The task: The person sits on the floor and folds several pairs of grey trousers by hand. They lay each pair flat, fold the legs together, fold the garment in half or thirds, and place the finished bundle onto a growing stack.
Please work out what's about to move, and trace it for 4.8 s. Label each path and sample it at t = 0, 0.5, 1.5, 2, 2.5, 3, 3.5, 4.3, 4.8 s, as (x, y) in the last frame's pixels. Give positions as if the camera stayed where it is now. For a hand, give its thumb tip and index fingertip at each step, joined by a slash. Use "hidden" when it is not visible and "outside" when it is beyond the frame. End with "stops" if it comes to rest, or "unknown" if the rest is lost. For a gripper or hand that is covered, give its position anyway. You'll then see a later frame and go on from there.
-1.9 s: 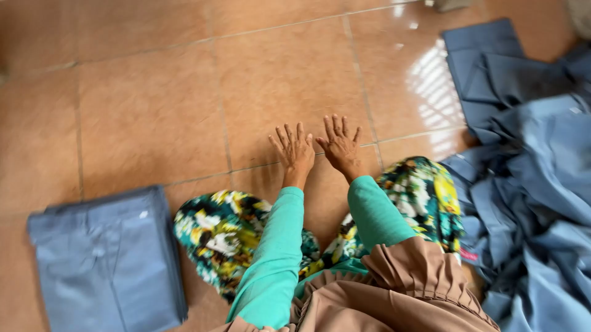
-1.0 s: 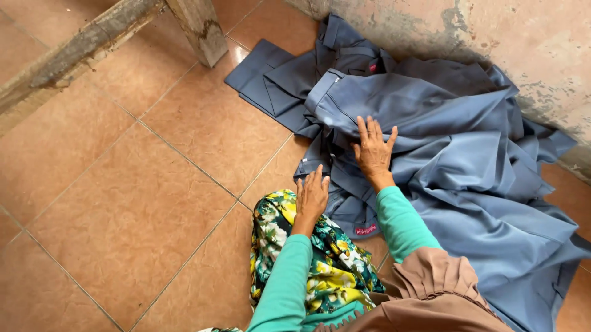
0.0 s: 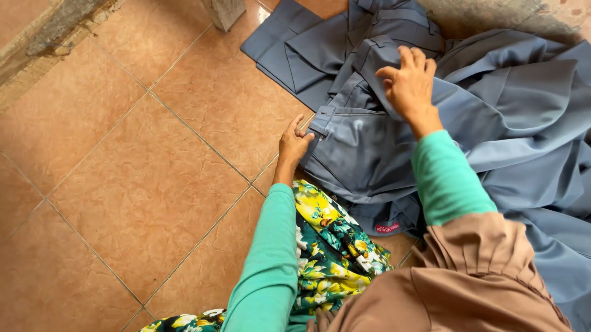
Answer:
grey-blue trousers: (434, 134) (392, 143) (349, 150) (200, 148) (185, 208) (149, 247) (85, 299) (54, 321) (73, 309)
left hand: (311, 135)/(303, 115) (276, 128)/(272, 124) (225, 153)/(228, 147) (72, 222)/(80, 202) (110, 323)/(108, 309) (129, 273)/(155, 268) outside (144, 278)/(142, 275) (172, 289)/(172, 286)
right hand: (386, 82)/(377, 73) (311, 148)/(319, 137) (333, 156)/(343, 150) (234, 125)/(237, 129) (221, 227)/(223, 226) (192, 258)/(190, 259) (213, 250)/(193, 249) (199, 182)/(194, 181) (275, 200)/(271, 196)

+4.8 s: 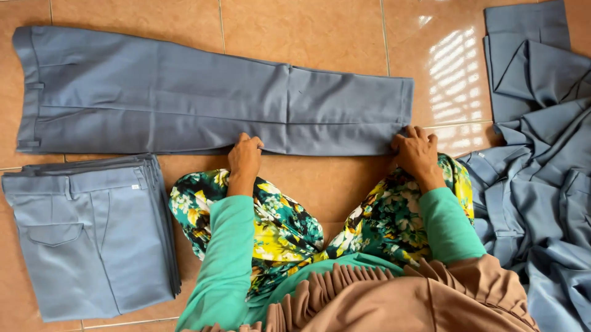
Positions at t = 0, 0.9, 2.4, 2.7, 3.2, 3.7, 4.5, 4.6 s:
grey-blue trousers: (217, 101) (230, 104) (255, 105) (256, 103) (255, 103) (337, 113) (320, 108) (321, 109)
left hand: (258, 152)/(261, 150) (279, 162)/(272, 137) (262, 124)/(275, 125) (274, 132)/(268, 129) (270, 149)/(264, 133) (333, 171)/(335, 144) (338, 173)/(338, 173) (299, 146)/(300, 141)
right hand: (398, 156)/(396, 150) (392, 116)/(399, 115) (310, 126)/(312, 103) (369, 130)/(374, 117) (368, 136)/(375, 130) (409, 111)/(416, 87) (342, 150)/(344, 127) (343, 149)/(345, 126)

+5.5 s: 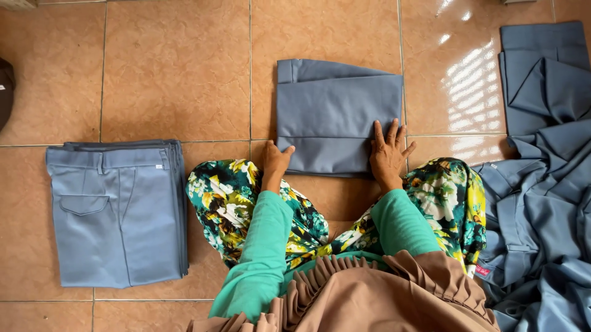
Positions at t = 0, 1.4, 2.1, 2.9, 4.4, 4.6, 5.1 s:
grey-blue trousers: (340, 118) (326, 108) (322, 136) (44, 206) (111, 221) stops
left hand: (293, 147)/(269, 138) (334, 160)/(327, 180) (316, 167)/(303, 160) (88, 265)/(61, 270) (160, 193)/(131, 181) (166, 177)/(139, 166) (207, 148)/(186, 138)
right hand: (373, 143)/(377, 123) (340, 156)/(343, 150) (378, 120)/(376, 124) (108, 123)/(112, 104) (170, 180)/(148, 160) (180, 169)/(159, 147) (223, 150)/(213, 125)

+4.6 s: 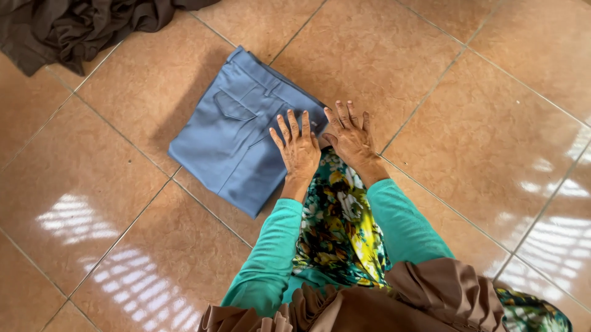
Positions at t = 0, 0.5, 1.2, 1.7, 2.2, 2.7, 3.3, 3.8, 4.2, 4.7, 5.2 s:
left hand: (312, 134)/(305, 112) (360, 137)/(353, 118) (461, 194)/(460, 174) outside outside outside outside (514, 258)/(506, 243) (562, 314)/(555, 310) (572, 226)/(547, 235) (549, 190)/(545, 201)
right hand: (324, 136)/(327, 109) (366, 146)/(376, 123) (464, 201)/(486, 186) outside outside outside outside outside outside outside outside

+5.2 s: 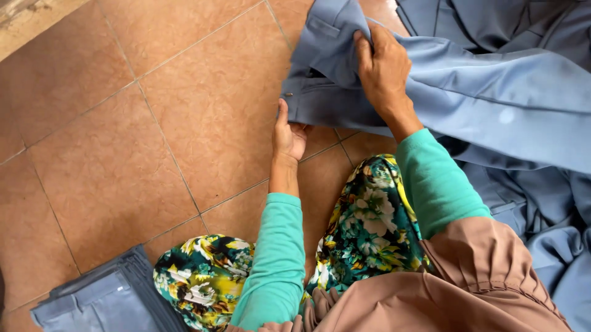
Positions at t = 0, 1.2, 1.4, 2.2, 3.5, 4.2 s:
grey-blue trousers: (452, 88) (404, 117) (401, 116) (280, 139) (255, 151) (201, 173)
left hand: (277, 98)/(296, 96) (276, 132)/(280, 138) (256, 140)/(261, 148) (169, 198)/(189, 207) (193, 183)/(204, 196) (224, 185)/(235, 191)
right hand: (353, 44)/(355, 34) (297, 162)/(294, 147) (307, 162)/(296, 146) (273, 171)/(266, 164) (292, 177)/(277, 167) (325, 148)/(317, 143)

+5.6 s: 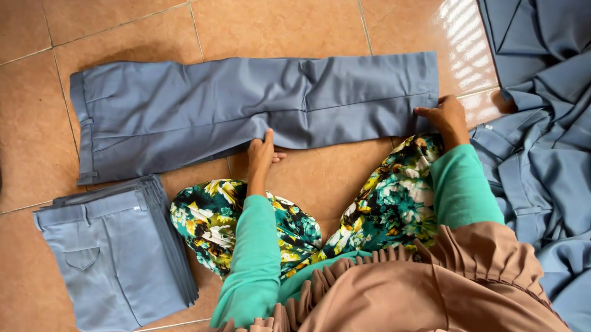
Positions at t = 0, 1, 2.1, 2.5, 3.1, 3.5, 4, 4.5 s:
grey-blue trousers: (259, 109) (280, 106) (300, 106) (291, 103) (258, 110) stops
left hand: (271, 133)/(272, 147) (285, 165)/(287, 164) (324, 161)/(336, 131) (360, 127)/(371, 117) (268, 129)/(256, 118) (271, 131)/(262, 131) (267, 137)/(258, 124) (262, 141)/(254, 125)
right hand: (418, 111)/(439, 107) (459, 76)/(476, 64) (500, 65)/(496, 58) (433, 18)/(446, 22) (382, 115)/(389, 105) (378, 119)/(386, 104) (376, 124)/(385, 103) (372, 121)/(384, 106)

